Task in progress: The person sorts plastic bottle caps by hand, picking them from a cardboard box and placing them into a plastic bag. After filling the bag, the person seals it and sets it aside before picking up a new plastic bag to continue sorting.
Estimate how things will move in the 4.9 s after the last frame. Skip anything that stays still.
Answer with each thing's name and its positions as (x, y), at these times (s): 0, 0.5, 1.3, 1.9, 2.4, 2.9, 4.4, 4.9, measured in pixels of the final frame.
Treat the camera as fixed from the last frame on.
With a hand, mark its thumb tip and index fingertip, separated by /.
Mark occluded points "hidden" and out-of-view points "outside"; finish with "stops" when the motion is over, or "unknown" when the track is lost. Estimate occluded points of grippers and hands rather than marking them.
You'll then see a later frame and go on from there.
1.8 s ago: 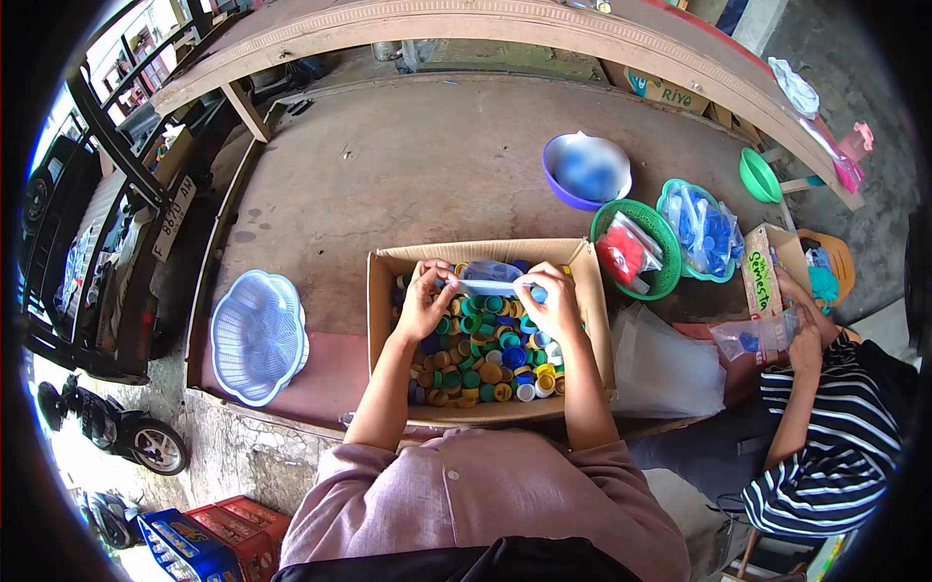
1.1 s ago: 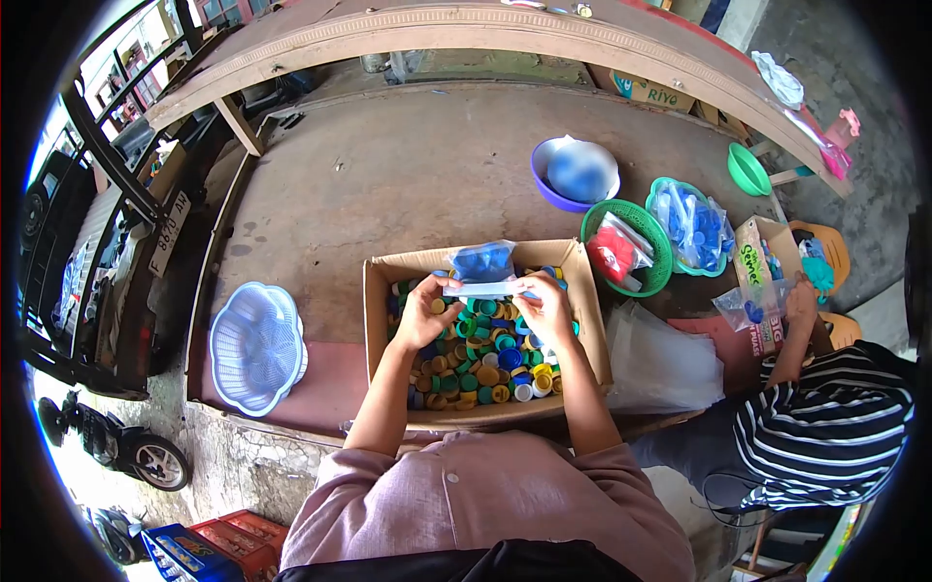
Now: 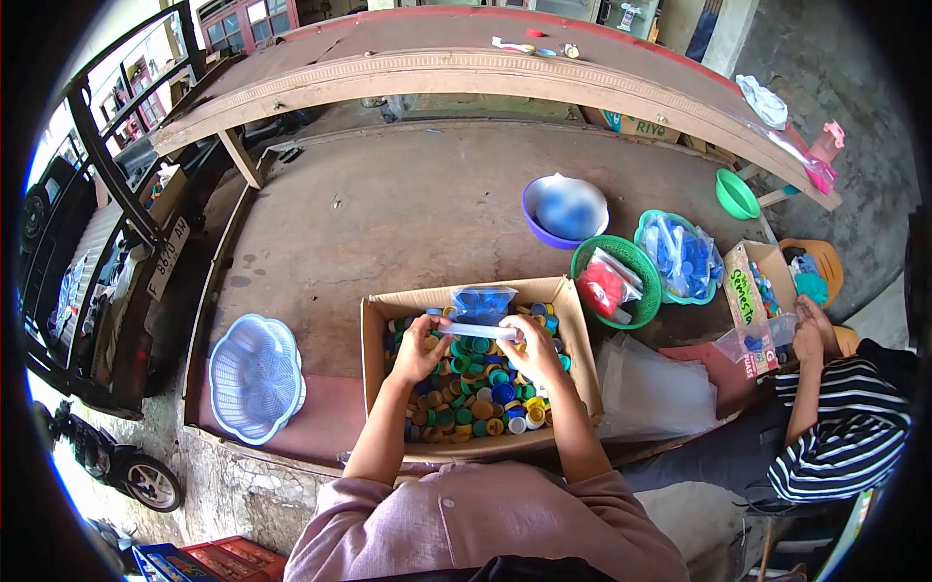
clear plastic bag of blue bottle caps: (481, 308) (481, 308) (482, 313) (479, 312) (478, 315) (478, 365) (499, 376) (496, 380)
left hand: (450, 334)/(444, 320) (449, 335)/(444, 322) (451, 337)/(449, 326) (449, 335)/(448, 324) (448, 330)/(447, 325) (438, 313)/(445, 313) (482, 362)/(474, 347) (497, 361)/(496, 354)
right hand: (503, 335)/(504, 319) (511, 324)/(510, 315) (508, 333)/(506, 327) (507, 333)/(504, 324) (502, 334)/(504, 327) (527, 315)/(521, 310) (522, 333)/(507, 337) (494, 398)/(505, 346)

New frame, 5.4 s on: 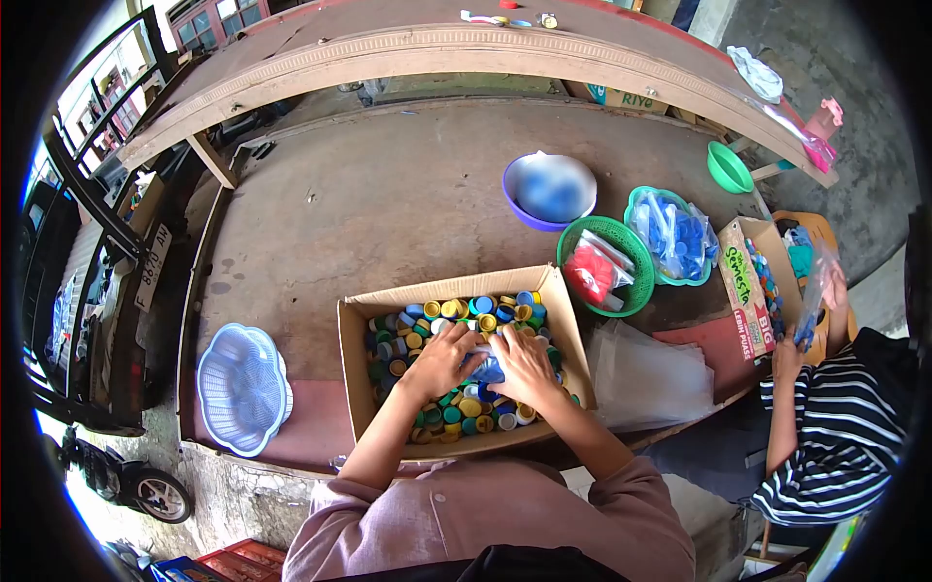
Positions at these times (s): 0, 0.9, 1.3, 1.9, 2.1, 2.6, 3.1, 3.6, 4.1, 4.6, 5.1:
clear plastic bag of blue bottle caps: (486, 368) (476, 394) (476, 388) (542, 172) (529, 176) (527, 178) (527, 185) stops
clear plastic bag: hidden hidden hidden hidden hidden hidden hidden hidden (640, 368) (648, 355) (481, 345)
left hand: (483, 355)/(478, 335) (473, 402)/(474, 365) (472, 407)/(469, 355) (454, 363)/(435, 314) (449, 360)/(433, 316) (451, 363)/(440, 327) (449, 365)/(439, 329) (448, 361)/(441, 326) (431, 363)/(423, 337) (432, 368)/(426, 350) (464, 404)/(457, 343)
right hand: (496, 381)/(495, 339) (490, 391)/(475, 361) (494, 392)/(485, 362) (539, 169)/(562, 174) (520, 177)/(543, 180) (518, 181)/(551, 183) (533, 176)/(561, 165) (632, 299)/(639, 287) (627, 388)/(640, 378) (660, 377)/(661, 374) (512, 338)/(511, 328)

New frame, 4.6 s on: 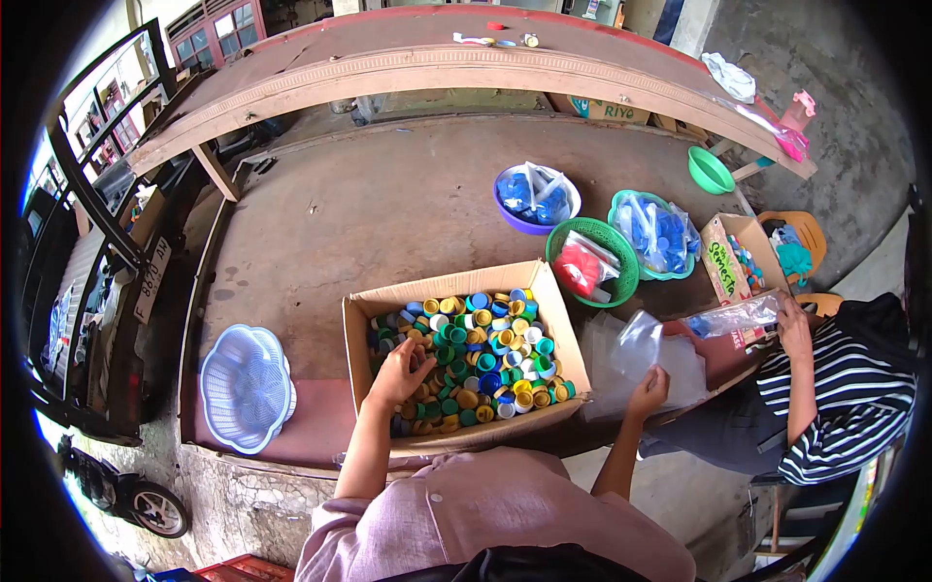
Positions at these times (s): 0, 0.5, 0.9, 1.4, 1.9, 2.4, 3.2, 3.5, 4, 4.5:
clear plastic bag: (638, 343) (479, 326) (434, 295) (455, 299) (443, 308) (409, 373) (466, 414) (461, 424) (437, 438) (423, 416)
left hand: (432, 358)/(426, 342) (465, 381)/(456, 327) (420, 338)/(420, 329) (445, 356)/(434, 347) (401, 337)/(407, 334) (355, 340)/(369, 321) (457, 434)/(433, 403) (481, 478)/(463, 448) (407, 445)/(405, 436) (400, 455)/(410, 461)
right hand: (651, 363)/(653, 360) (507, 319)/(506, 309) (442, 318)/(441, 298) (435, 351)/(435, 338) (455, 324)/(462, 317) (446, 336)/(430, 329) (480, 392)/(494, 376) (454, 441)/(466, 427) (413, 467)/(423, 428) (448, 437)/(460, 409)

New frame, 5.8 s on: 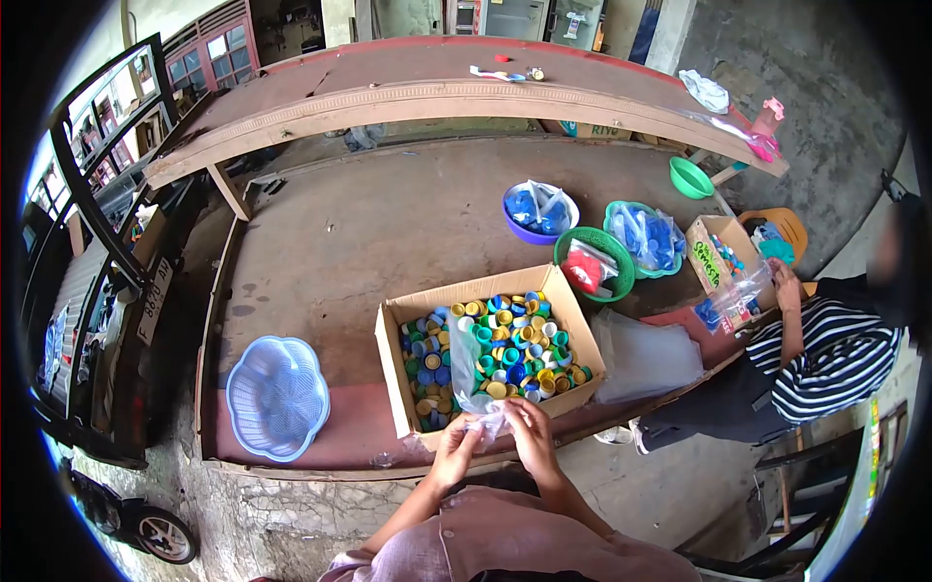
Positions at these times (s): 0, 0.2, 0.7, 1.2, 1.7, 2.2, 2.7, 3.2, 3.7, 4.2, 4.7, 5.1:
clear plastic bag: (473, 386) (490, 408) (493, 424) (512, 409) (459, 395) (495, 383) (506, 389) (505, 391) (522, 386) (509, 393) (519, 394) (559, 388)
left hand: (479, 422)/(486, 422) (466, 404)/(479, 410) (444, 414)/(480, 411) (503, 449)/(485, 404) (457, 418)/(435, 407) (485, 422)/(451, 399) (494, 430)/(487, 407) (491, 430)/(486, 403) (488, 416)/(484, 404) (476, 402)/(471, 391) (491, 409)/(490, 402) (590, 446)/(581, 411)
right hand: (506, 402)/(497, 402) (508, 398)/(505, 420) (510, 399)/(503, 412) (530, 414)/(511, 413) (495, 442)/(493, 417) (499, 420)/(512, 377) (525, 415)/(525, 396) (534, 416)/(531, 403) (527, 419)/(517, 409) (538, 404)/(529, 394) (546, 407)/(544, 387) (578, 390)/(578, 374)

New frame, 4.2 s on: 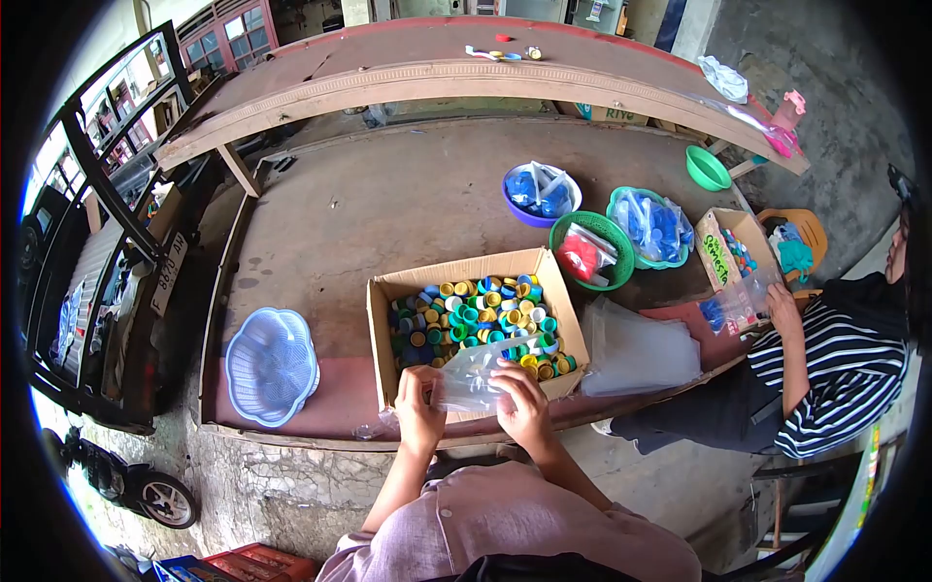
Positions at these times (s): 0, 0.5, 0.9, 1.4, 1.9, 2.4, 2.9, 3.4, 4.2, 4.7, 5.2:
clear plastic bag: (475, 377) (487, 379) (528, 377) (532, 433) (523, 428) (524, 404) (517, 409) (504, 419) (500, 456) (448, 446) (304, 404)
left hand: (443, 382)/(437, 372) (459, 391)/(457, 384) (555, 441)/(541, 404) (535, 452)/(517, 397) (513, 445)/(516, 388) (505, 432)/(492, 419) (490, 435)/(480, 416) (473, 441)/(453, 413) (505, 474)/(493, 411) (456, 466)/(431, 412) (329, 399)/(264, 392)
right hand: (504, 392)/(494, 380) (516, 394)/(512, 375) (552, 381)/(551, 364) (533, 425)/(538, 401) (528, 434)/(520, 427) (507, 425)/(513, 377) (508, 427)/(514, 373) (501, 437)/(505, 377) (503, 463)/(486, 433) (474, 450)/(458, 416) (470, 326)/(496, 326)

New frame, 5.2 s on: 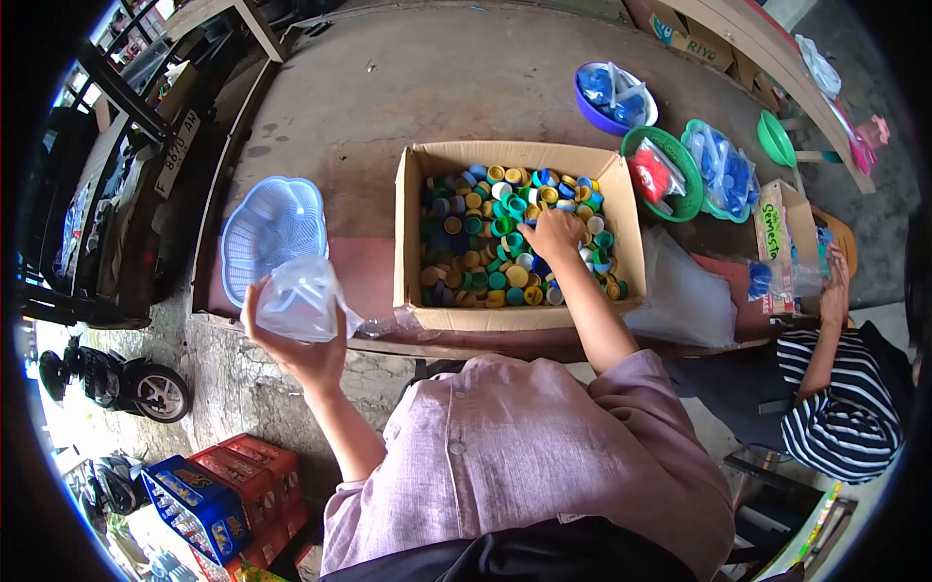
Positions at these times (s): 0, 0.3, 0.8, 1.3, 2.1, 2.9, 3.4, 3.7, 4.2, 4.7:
clear plastic bag: (303, 300) (394, 229) (446, 234) (412, 234) (418, 233) (417, 230) (416, 230) (416, 230) (317, 235) (383, 235)
blue bottle cap: hidden (543, 223) (471, 238) hidden hidden hidden hidden hidden hidden hidden
left hand: (337, 293)/(250, 284) (419, 229)/(370, 213) (477, 253)/(445, 211) (440, 230)/(370, 213) stops
right hand: (517, 221)/(546, 227) (534, 233)/(546, 212) (475, 253)/(480, 219) (516, 242)/(518, 229) (558, 256)/(561, 240) (558, 207)/(567, 182) (555, 220)/(559, 197) (551, 198)/(566, 176) (516, 258)/(512, 236) (503, 193)/(495, 180)

